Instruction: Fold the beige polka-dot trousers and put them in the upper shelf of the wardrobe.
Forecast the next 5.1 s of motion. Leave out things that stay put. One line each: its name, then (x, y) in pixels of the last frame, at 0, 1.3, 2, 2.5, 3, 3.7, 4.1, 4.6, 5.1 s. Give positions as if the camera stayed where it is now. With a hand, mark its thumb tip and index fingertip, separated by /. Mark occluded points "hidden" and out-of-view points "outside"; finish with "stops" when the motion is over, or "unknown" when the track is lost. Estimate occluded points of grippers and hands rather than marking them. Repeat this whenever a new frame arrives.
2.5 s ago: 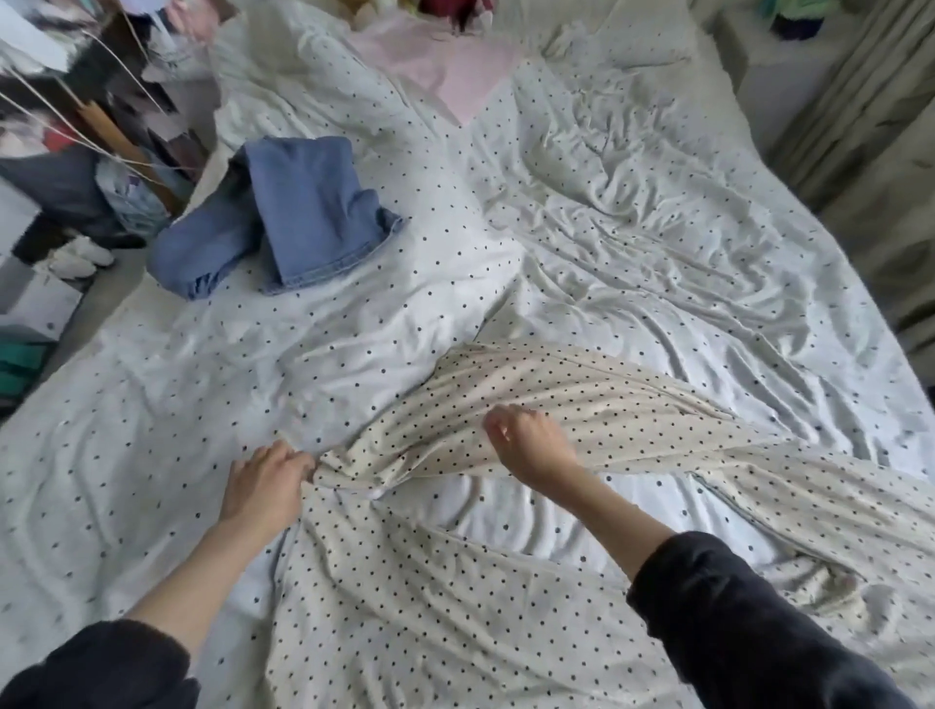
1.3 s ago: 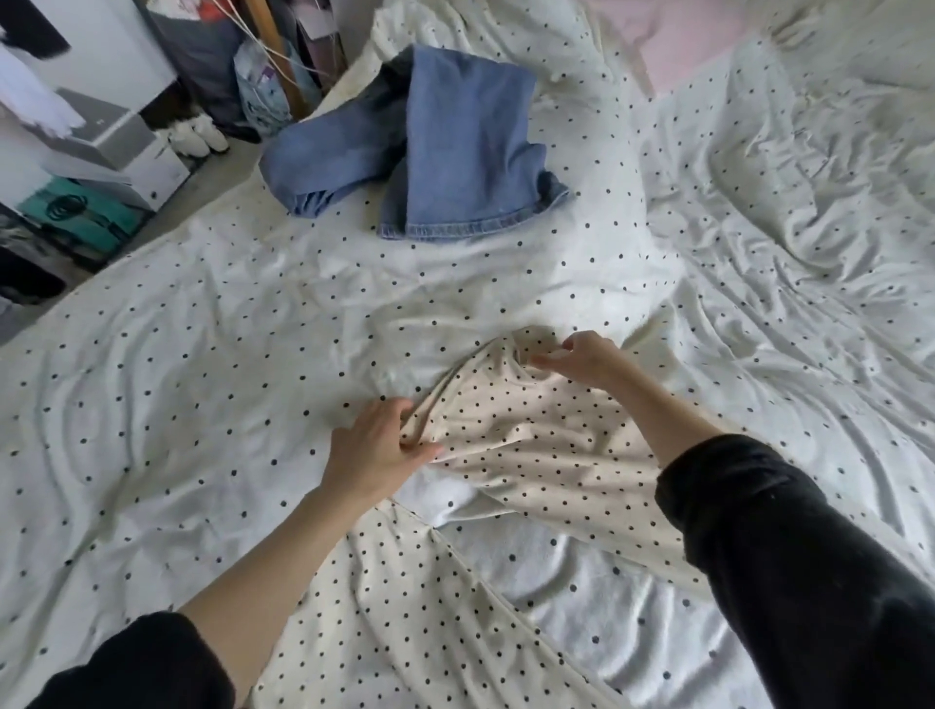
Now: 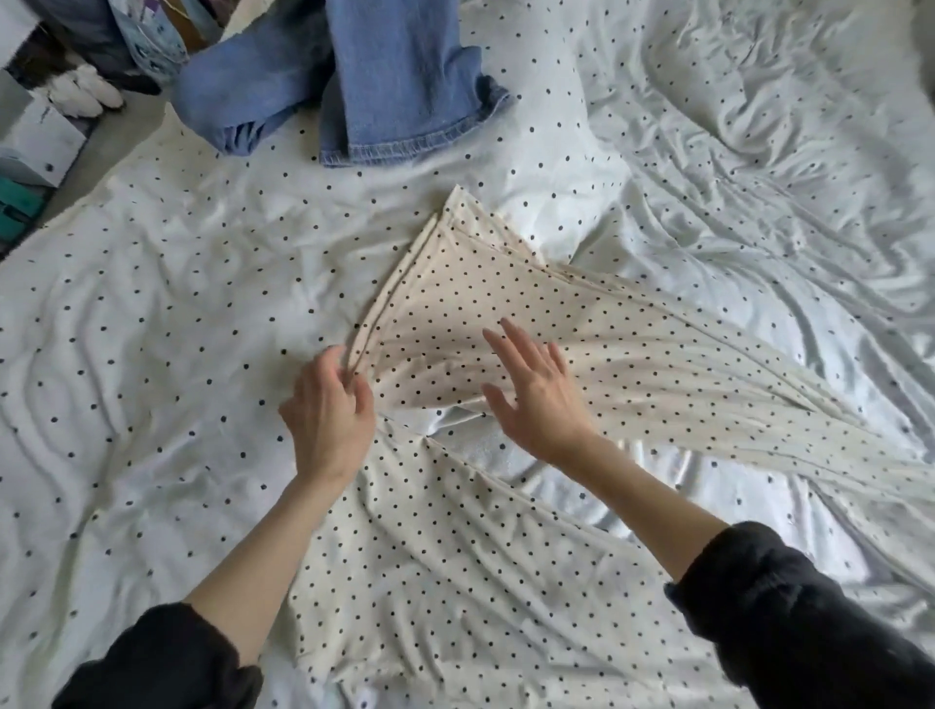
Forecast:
beige polka-dot trousers: (657, 380) (727, 632) outside (873, 639) (826, 528) (753, 525) (760, 467) (767, 498) (673, 446)
left hand: (360, 377)/(342, 356) outside/(735, 706) outside (933, 576)/(909, 558) (847, 438)/(832, 429) (654, 514)/(654, 489) (641, 519)/(639, 481) (548, 453)/(543, 446) (438, 278)/(442, 277)
right hand: (481, 380)/(487, 322) outside outside outside outside (762, 493)/(761, 454) (706, 488)/(699, 473) (650, 452)/(652, 445) (685, 342)/(666, 340)

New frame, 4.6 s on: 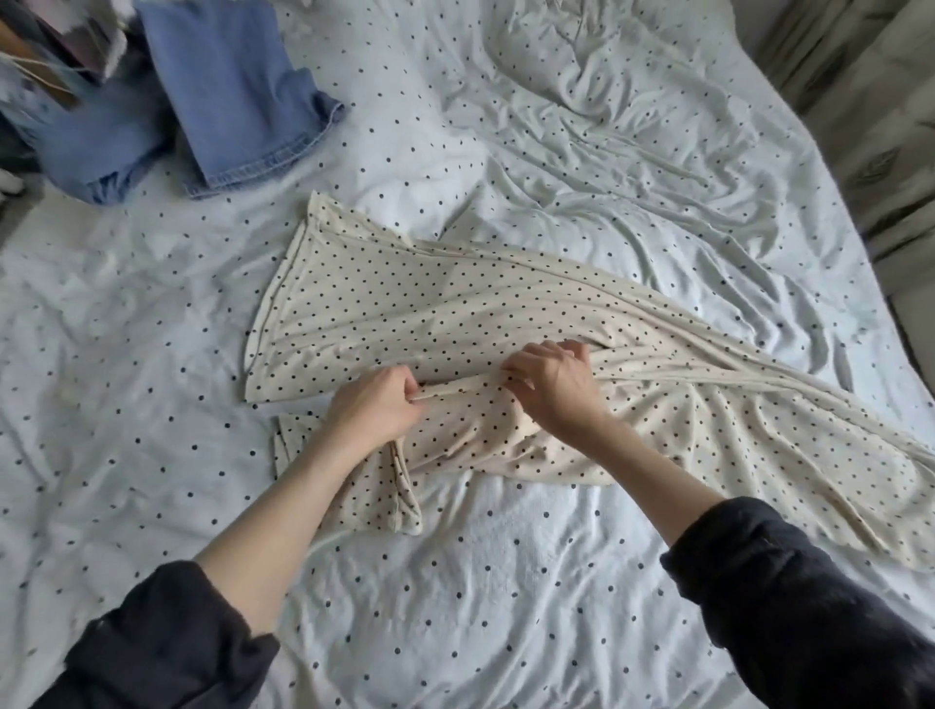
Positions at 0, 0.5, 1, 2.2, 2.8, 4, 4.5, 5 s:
beige polka-dot trousers: (599, 387) (518, 364) (493, 335) (498, 330) (569, 334) (543, 363) (561, 366) (622, 362)
left hand: (419, 396)/(416, 392) (287, 268)/(297, 268) (317, 191)/(318, 188) (269, 337)/(252, 341) (365, 290)/(377, 282) (408, 362)/(401, 367) (412, 327)/(410, 337) (437, 301)/(445, 283)
right hand: (505, 375)/(507, 370) (514, 278)/(503, 280) (499, 238)/(498, 242) (322, 362)/(334, 333) (461, 302)/(461, 290) (528, 239)/(526, 234) (515, 248)/(528, 221) (501, 321)/(490, 301)

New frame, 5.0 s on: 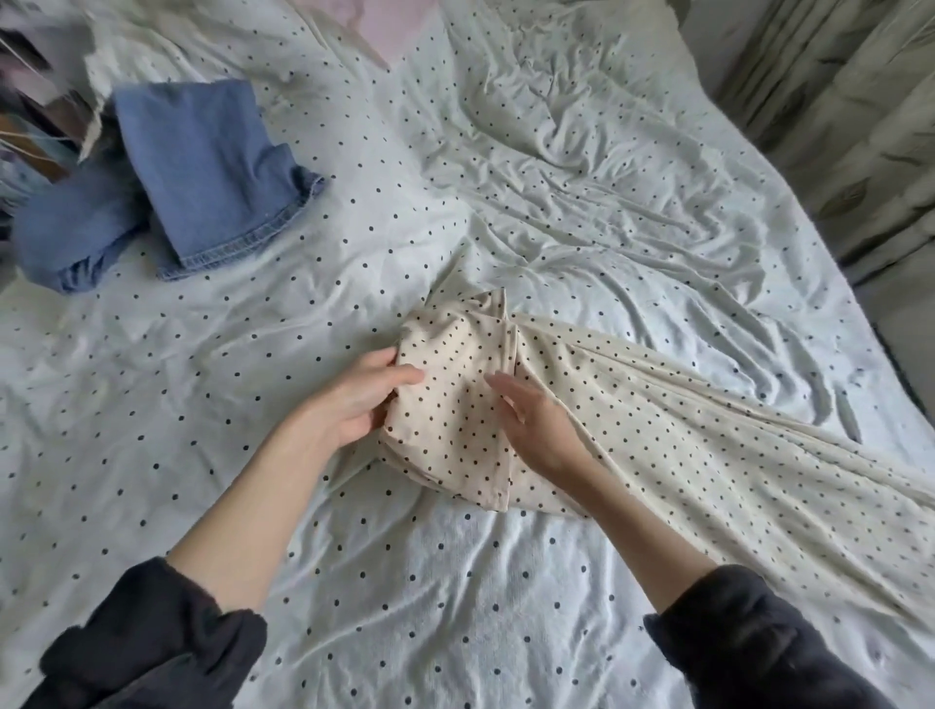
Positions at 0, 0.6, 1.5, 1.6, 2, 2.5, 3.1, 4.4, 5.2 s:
beige polka-dot trousers: (628, 439) (776, 481) (848, 514) (861, 517) (832, 518) (884, 526) (919, 554) outside outside
left hand: (429, 381)/(436, 360) (602, 411)/(604, 386) (764, 440)/(742, 396) (806, 480)/(788, 434) (702, 452)/(666, 432) (807, 480)/(791, 449) (850, 515)/(783, 478) (911, 531)/(864, 507) outside
right hand: (498, 398)/(485, 375) (718, 435)/(705, 417) (826, 456)/(785, 448) (879, 471)/(828, 465) (836, 501)/(802, 481) (842, 488)/(796, 470) outside outside outside

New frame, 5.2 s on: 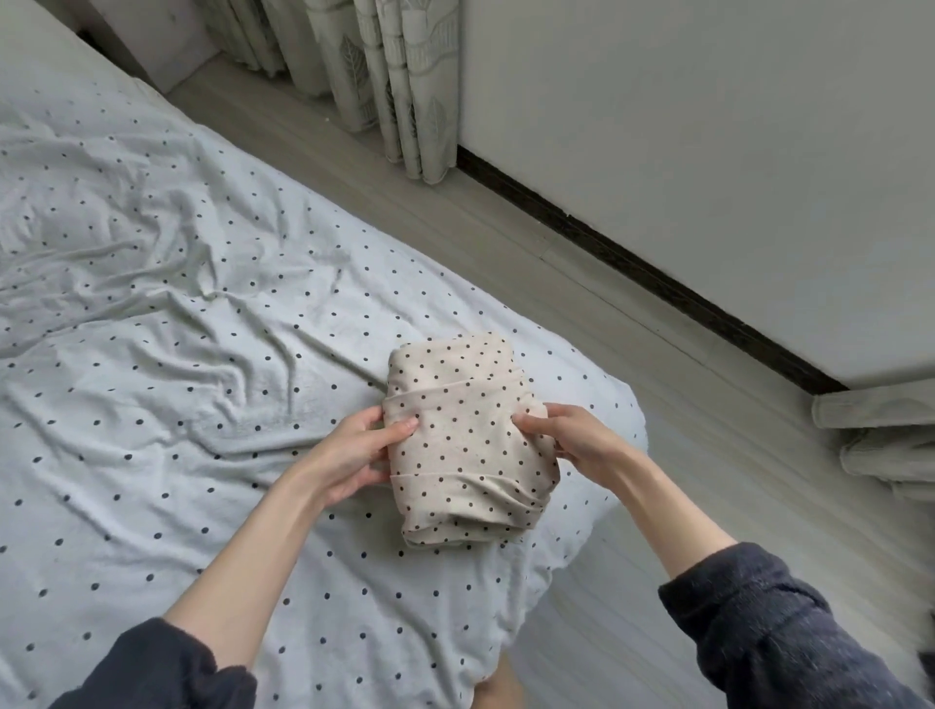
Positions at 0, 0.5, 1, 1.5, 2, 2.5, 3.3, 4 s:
beige polka-dot trousers: (467, 439) outside hidden hidden hidden hidden hidden hidden
left hand: (419, 423)/(421, 411) (684, 708)/(687, 639) unknown
right hand: (511, 422)/(518, 428) outside unknown

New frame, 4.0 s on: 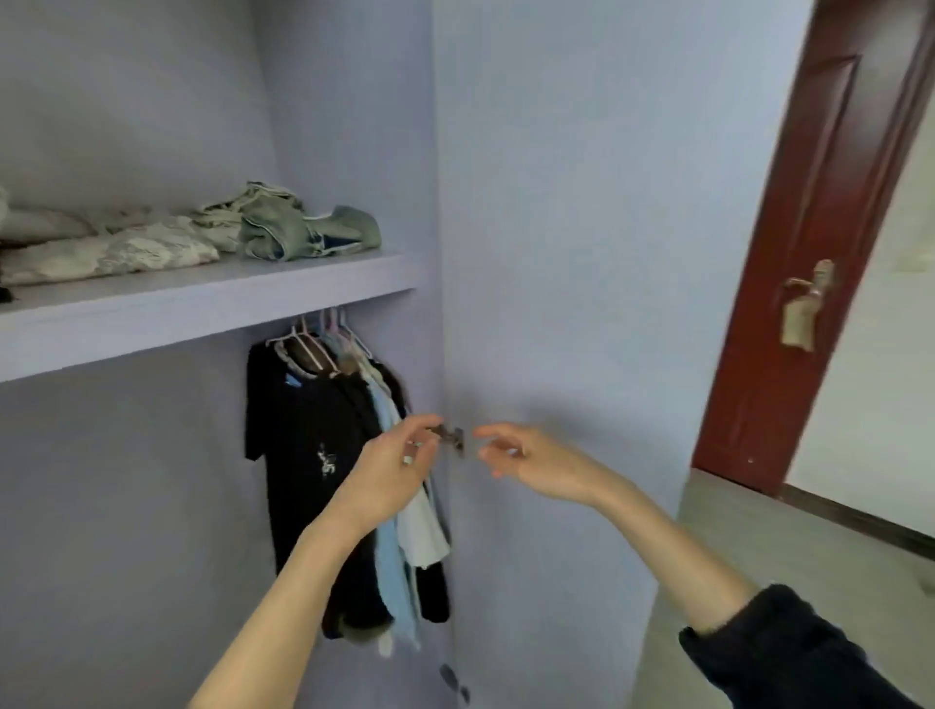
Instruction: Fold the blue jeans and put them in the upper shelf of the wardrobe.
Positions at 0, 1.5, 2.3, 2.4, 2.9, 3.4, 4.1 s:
left hand: (432, 442)/(443, 421) outside outside unknown

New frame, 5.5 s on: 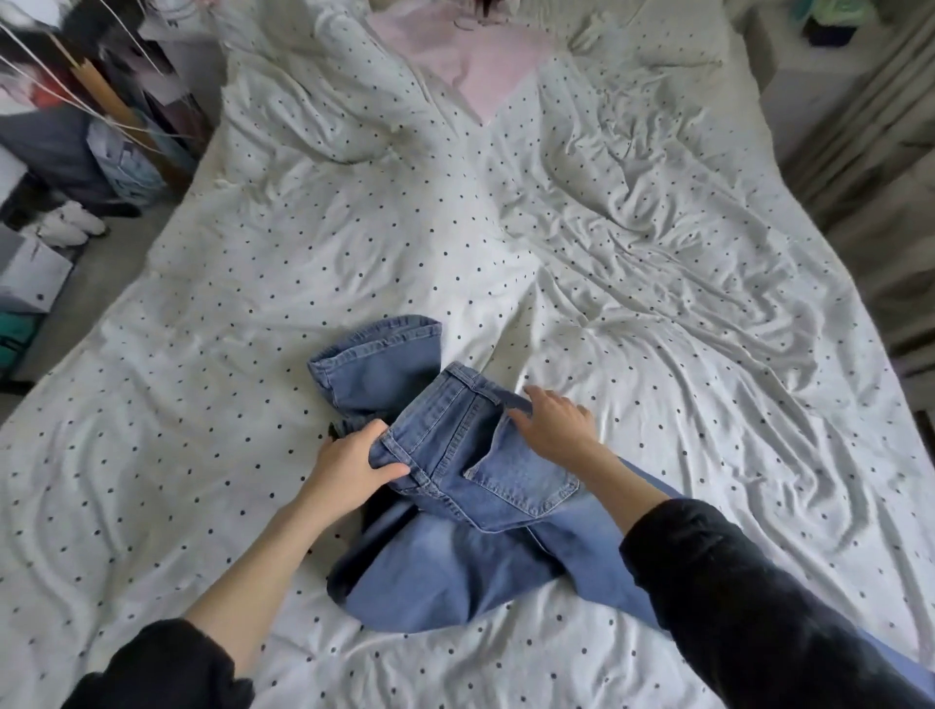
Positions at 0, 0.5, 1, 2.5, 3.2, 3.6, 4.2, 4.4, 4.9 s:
blue jeans: (548, 534) (546, 539) (493, 631) (909, 584) hidden hidden hidden outside (705, 241)
left hand: (407, 465)/(389, 448) (462, 440)/(457, 334) (397, 637)/(410, 605) (535, 76)/outside unknown
right hand: (512, 409)/(522, 399) (510, 458)/(496, 431) (460, 462)/(444, 434) outside unknown

